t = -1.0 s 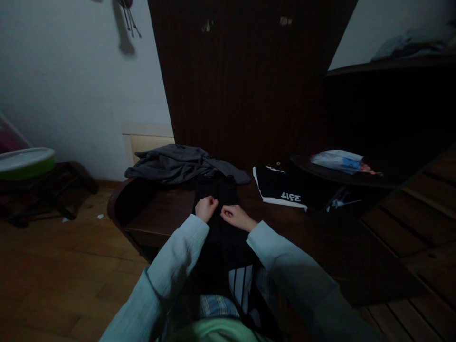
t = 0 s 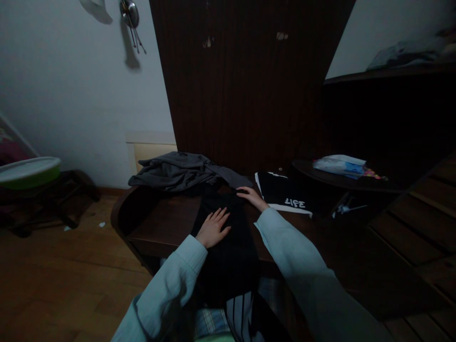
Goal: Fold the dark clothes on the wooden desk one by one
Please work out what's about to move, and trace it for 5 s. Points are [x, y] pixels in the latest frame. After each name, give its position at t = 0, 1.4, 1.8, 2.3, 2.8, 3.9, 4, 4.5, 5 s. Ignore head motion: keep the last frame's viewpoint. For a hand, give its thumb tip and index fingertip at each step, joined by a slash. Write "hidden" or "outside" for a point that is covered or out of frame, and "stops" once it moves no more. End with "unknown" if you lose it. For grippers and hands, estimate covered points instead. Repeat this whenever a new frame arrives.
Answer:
black Nike garment: [228, 258] [228, 259] [229, 257] [229, 256] [230, 256] [226, 252] [226, 252] [226, 228] [223, 228]
right hand: [236, 195]/[236, 191] [225, 197]/[225, 198] [238, 188]/[235, 190] [241, 198]/[242, 191] [234, 203]/[236, 201] [239, 209]/[241, 210] [239, 207]/[242, 209] [240, 168]/[243, 165] [234, 194]/[234, 185]

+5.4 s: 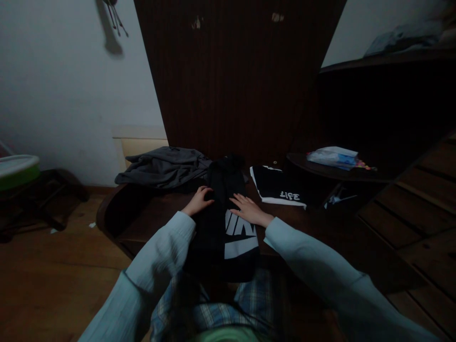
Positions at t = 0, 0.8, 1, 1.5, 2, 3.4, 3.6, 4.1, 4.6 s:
left hand: [212, 202]/[212, 192] [207, 193]/[206, 195] [202, 191]/[203, 193] [207, 196]/[205, 188] [210, 195]/[207, 185] [205, 223]/[208, 221] [207, 221]/[210, 219] [227, 237]/[230, 235] [228, 240]/[233, 237]
right hand: [231, 211]/[229, 200] [230, 195]/[226, 194] [228, 195]/[222, 191] [226, 193]/[223, 189] [226, 223]/[223, 219] [229, 215]/[226, 212] [237, 209]/[234, 205] [229, 206]/[232, 206] [229, 205]/[231, 207]

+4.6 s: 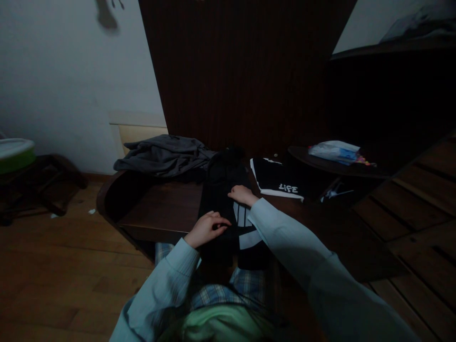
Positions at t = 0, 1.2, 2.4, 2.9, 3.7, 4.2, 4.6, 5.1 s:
black Nike garment: [225, 215] [228, 212] [231, 217] [232, 222] stops
left hand: [226, 228]/[231, 226] [233, 224]/[227, 227] [241, 220]/[235, 202] [245, 228]/[239, 209] [245, 230]/[237, 207] [245, 229]/[235, 208] [229, 213]/[231, 210] [230, 218]/[229, 220]
right hand: [228, 195]/[230, 197] [256, 220]/[258, 219] [243, 232]/[240, 224] [236, 182]/[236, 175] [226, 179]/[229, 177] [234, 178]/[233, 174] [235, 188]/[234, 189] [230, 192]/[231, 197]

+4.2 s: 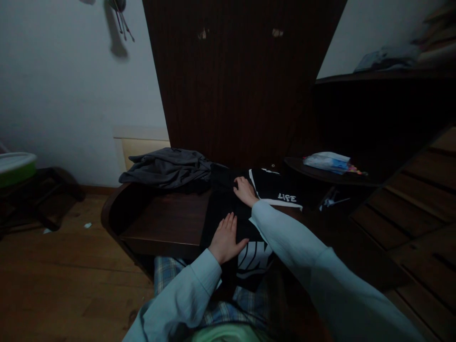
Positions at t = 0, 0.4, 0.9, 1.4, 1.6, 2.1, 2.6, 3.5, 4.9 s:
black Nike garment: [232, 232] [233, 230] [232, 231] [233, 231] [232, 232] [229, 230] [228, 229] [227, 215] [229, 209]
left hand: [248, 240]/[237, 218] [232, 223]/[233, 220] [233, 228]/[232, 231] [236, 230]/[237, 224] [247, 240]/[241, 222] [213, 201]/[212, 199] [215, 186]/[213, 188] [223, 190]/[223, 176] [226, 202]/[223, 193]
right hand: [235, 188]/[233, 184] [236, 198]/[235, 199] [231, 202]/[232, 207] [228, 207]/[231, 206] [229, 208]/[229, 202] [245, 194]/[242, 189] [243, 187]/[243, 186] [233, 190]/[235, 179] [243, 241]/[240, 229]

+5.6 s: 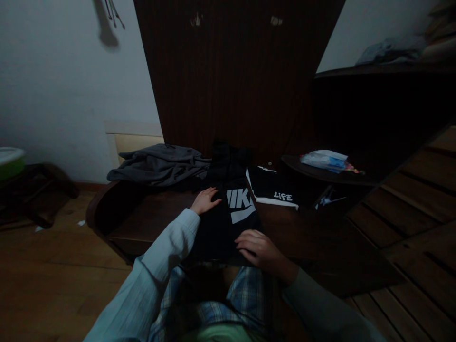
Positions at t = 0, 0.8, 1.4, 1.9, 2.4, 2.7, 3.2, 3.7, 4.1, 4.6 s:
left hand: [220, 200]/[218, 191] [219, 199]/[218, 191] [218, 198]/[218, 192] [207, 189]/[210, 190] [210, 214]/[212, 203] [214, 220]/[212, 204] [210, 220]/[215, 212] [197, 267]/[208, 233] [188, 250]/[208, 233] [202, 262]/[210, 238]
right hand: [242, 250]/[238, 251] [236, 256]/[234, 257] [228, 210]/[229, 216] [228, 214]/[228, 217] [229, 215]/[229, 217] [221, 219]/[222, 204] [217, 226]/[218, 209] [217, 227]/[218, 209] [216, 230]/[217, 211] [255, 286]/[241, 254]

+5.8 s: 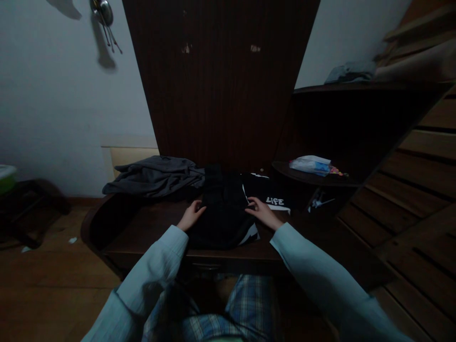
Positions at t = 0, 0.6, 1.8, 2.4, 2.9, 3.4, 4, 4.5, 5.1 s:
left hand: [205, 208]/[203, 204] [200, 240]/[197, 225] [201, 224]/[205, 212] [196, 221]/[198, 207] [196, 243]/[193, 231] [193, 244]/[191, 234] [193, 247]/[198, 240] [201, 224]/[202, 215] [201, 207]/[204, 205]
right hand: [247, 209]/[246, 201] [250, 233]/[254, 238] [254, 225]/[250, 218] [256, 221]/[257, 213] [264, 246]/[263, 237] [264, 245]/[264, 237] [262, 248]/[253, 239] [255, 227]/[252, 220] [252, 214]/[248, 207]

